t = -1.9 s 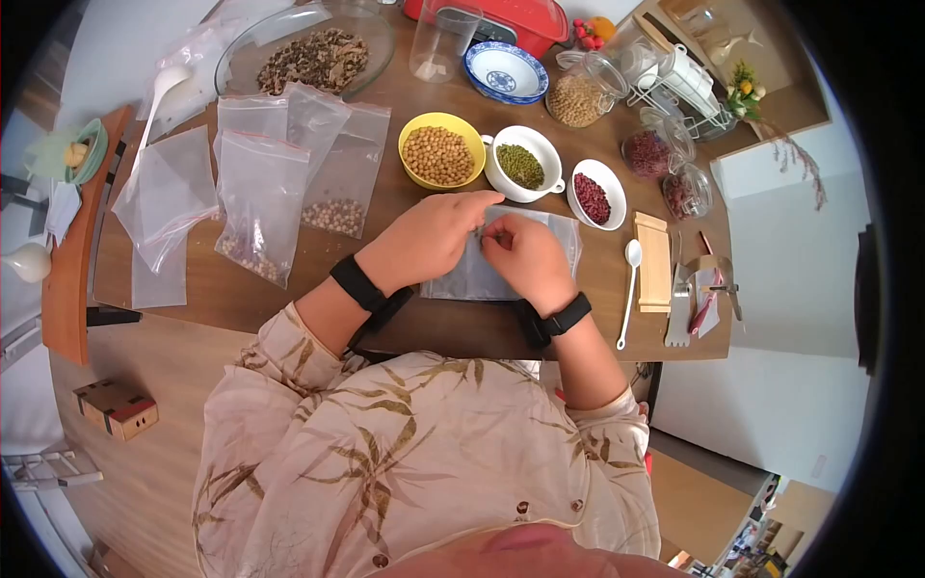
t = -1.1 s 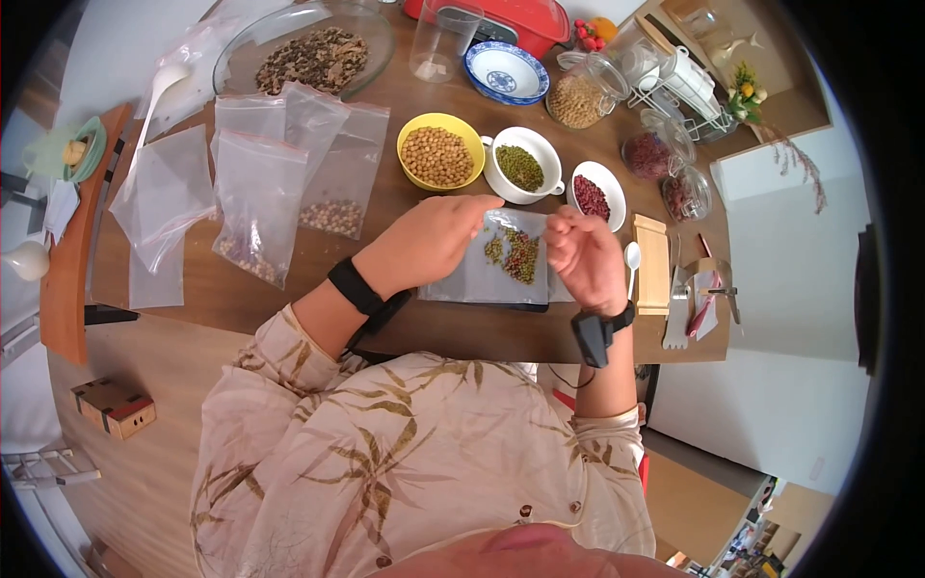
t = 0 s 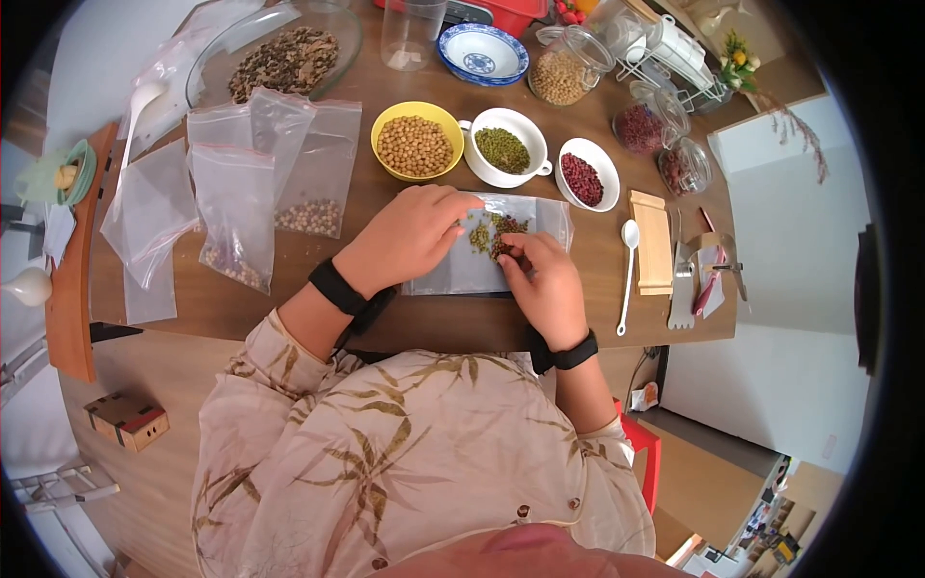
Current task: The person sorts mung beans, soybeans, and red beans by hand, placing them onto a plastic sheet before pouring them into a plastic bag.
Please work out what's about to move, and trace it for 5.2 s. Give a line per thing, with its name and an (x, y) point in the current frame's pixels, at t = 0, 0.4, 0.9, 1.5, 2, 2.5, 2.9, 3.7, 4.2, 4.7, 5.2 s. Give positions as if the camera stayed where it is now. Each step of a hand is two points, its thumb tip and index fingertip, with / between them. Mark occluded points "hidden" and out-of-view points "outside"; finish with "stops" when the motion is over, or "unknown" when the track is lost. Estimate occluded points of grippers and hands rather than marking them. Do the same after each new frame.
right hand: (507, 259)/(507, 240) (497, 252)/(499, 246) (505, 247)/(504, 244) (502, 232)/(503, 231) (503, 249)/(501, 250) (488, 245)/(494, 248) (542, 244)/(534, 234) (534, 245)/(526, 244) (514, 256)/(513, 248) (500, 247)/(505, 244) (512, 245)/(515, 242)

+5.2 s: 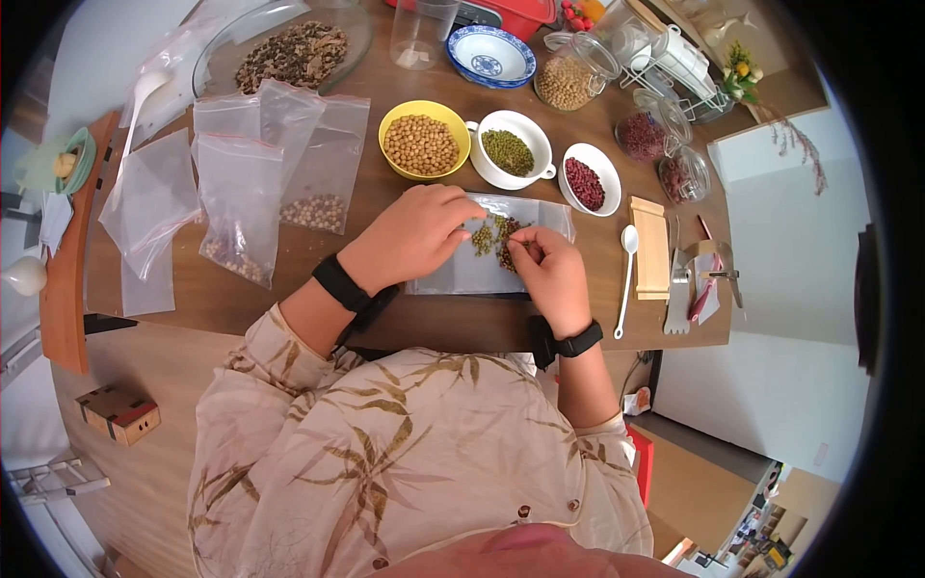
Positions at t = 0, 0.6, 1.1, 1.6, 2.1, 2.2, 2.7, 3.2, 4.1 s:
right hand: (514, 246)/(517, 244) (550, 234)/(538, 229) (505, 241)/(509, 238) (503, 236)/(508, 240) (545, 233)/(537, 237) (568, 240)/(558, 239) (500, 261)/(504, 259) (495, 263)/(504, 258) (516, 253)/(513, 251)

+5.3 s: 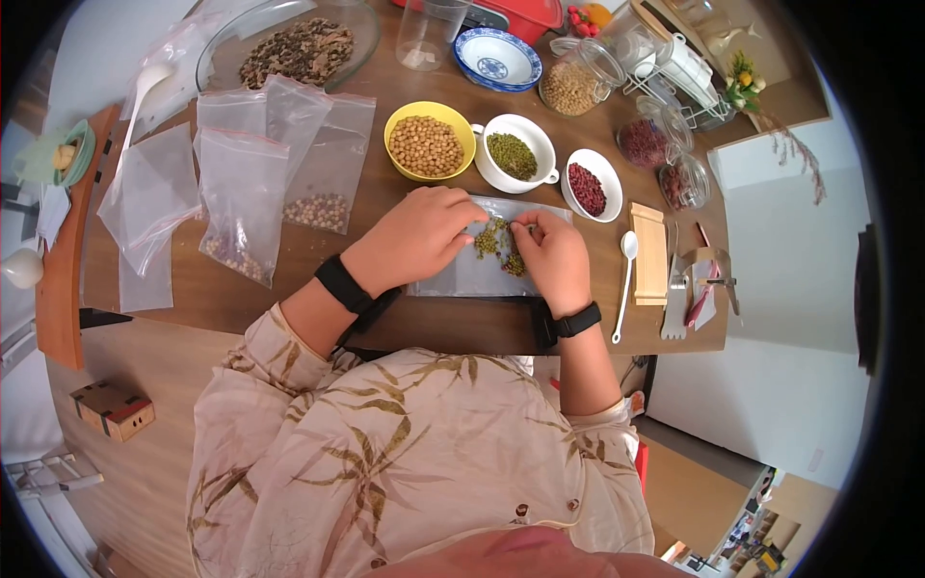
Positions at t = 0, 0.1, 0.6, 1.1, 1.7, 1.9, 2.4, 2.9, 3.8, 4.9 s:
right hand: (517, 229)/(522, 227) (512, 231)/(515, 229) (571, 236)/(559, 231) (523, 234)/(526, 232) (560, 231)/(552, 230) (537, 243)/(527, 239) (505, 229)/(511, 230) (509, 234)/(511, 231) (511, 240)/(509, 232) (517, 239)/(510, 242)

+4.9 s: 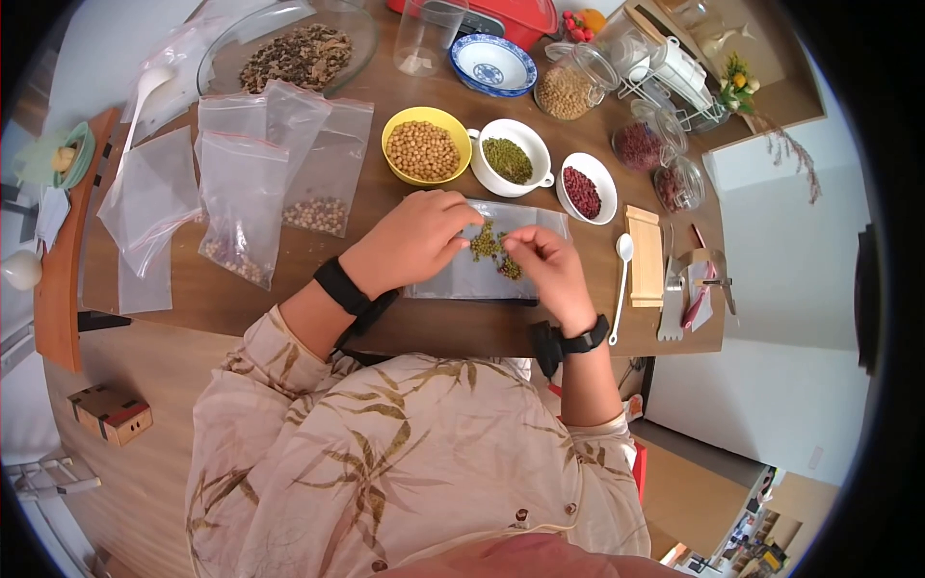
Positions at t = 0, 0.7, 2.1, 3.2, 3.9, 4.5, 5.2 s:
right hand: (513, 241)/(506, 244) (501, 245)/(501, 242) (495, 262)/(501, 258) (609, 201)/(605, 183) (506, 246)/(509, 243) (545, 237)/(540, 227) (568, 239)/(557, 236)

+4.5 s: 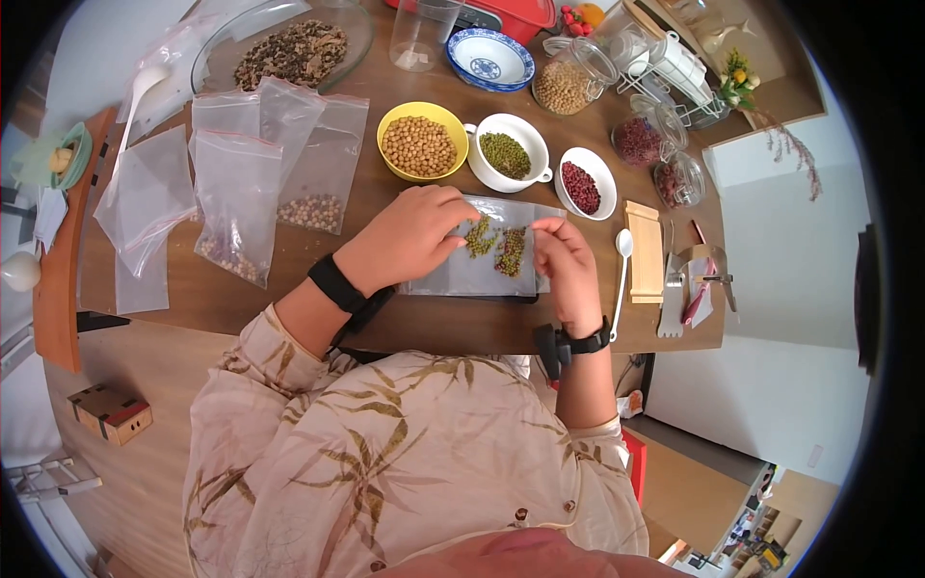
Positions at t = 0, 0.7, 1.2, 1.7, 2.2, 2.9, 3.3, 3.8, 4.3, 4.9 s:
right hand: (544, 233)/(538, 223) (566, 235)/(555, 232) (522, 237)/(523, 234) (513, 233)/(517, 237) (514, 238)/(519, 234) (572, 237)/(562, 235) (529, 239)/(533, 239) (535, 228)/(531, 234) (520, 237)/(522, 235) (528, 226)/(526, 227)

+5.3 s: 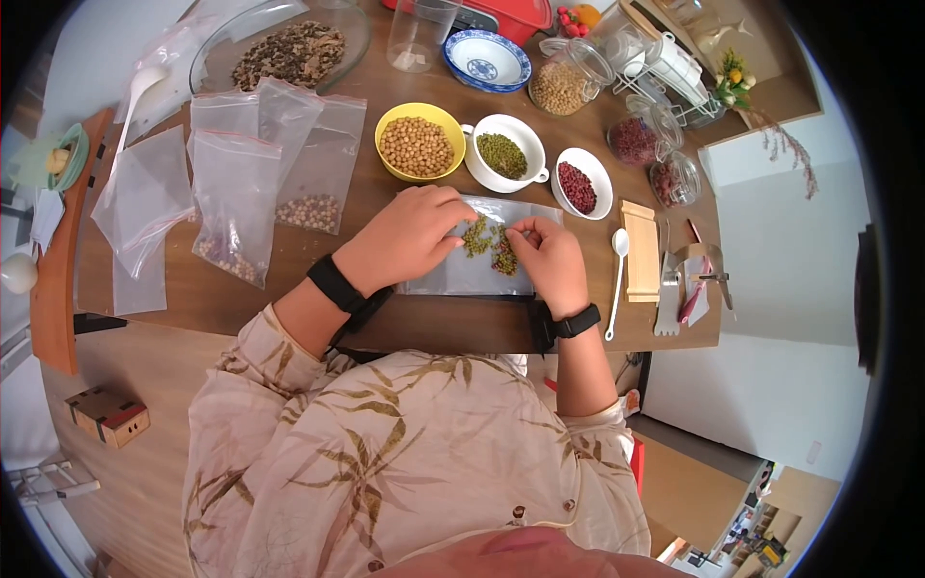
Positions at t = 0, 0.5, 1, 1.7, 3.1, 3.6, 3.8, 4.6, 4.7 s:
right hand: (512, 235)/(517, 235) (557, 234)/(548, 234) (510, 252)/(511, 247) (506, 239)/(508, 236) (498, 246)/(497, 237) (513, 235)/(511, 234) (562, 248)/(552, 246) (500, 263)/(503, 263) (513, 257)/(510, 260)

